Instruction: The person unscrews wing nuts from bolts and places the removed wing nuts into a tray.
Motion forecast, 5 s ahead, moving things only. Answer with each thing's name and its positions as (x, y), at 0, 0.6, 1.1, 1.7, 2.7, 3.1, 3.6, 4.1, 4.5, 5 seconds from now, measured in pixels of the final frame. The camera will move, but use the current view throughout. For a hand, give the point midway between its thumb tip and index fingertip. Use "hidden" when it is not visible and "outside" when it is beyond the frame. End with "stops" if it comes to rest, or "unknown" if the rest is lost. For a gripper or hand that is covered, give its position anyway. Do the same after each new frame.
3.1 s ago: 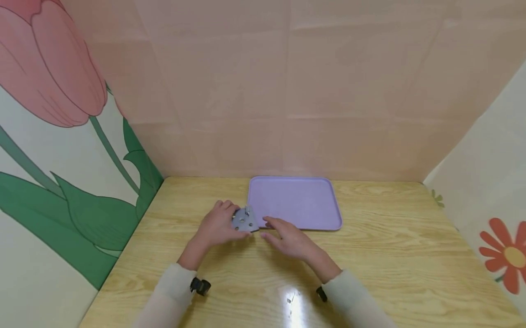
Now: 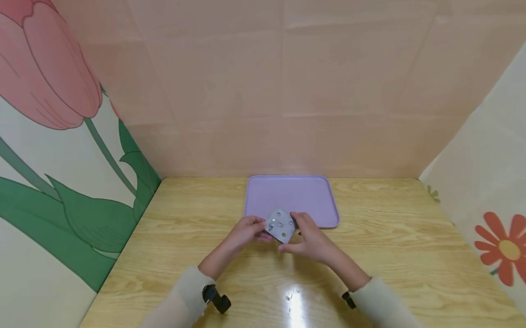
gray plate with holes and a bolt: (280, 226) (282, 227) (281, 226) (281, 224) (282, 235) stops
left hand: (277, 226) (279, 227) (279, 225) (279, 218) (283, 223) (284, 226) (283, 227) (284, 231) stops

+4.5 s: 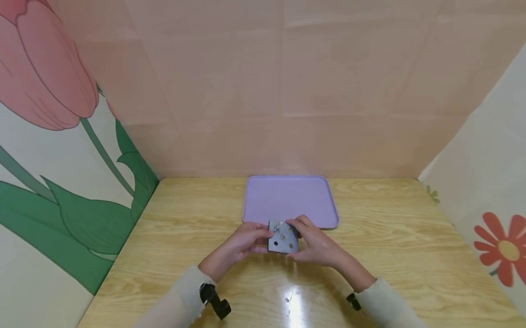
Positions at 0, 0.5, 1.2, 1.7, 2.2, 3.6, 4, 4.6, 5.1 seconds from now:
right hand: (296, 240) (296, 239) (296, 231) (290, 230) (288, 232) (290, 230) (288, 230) (293, 223) (290, 231)

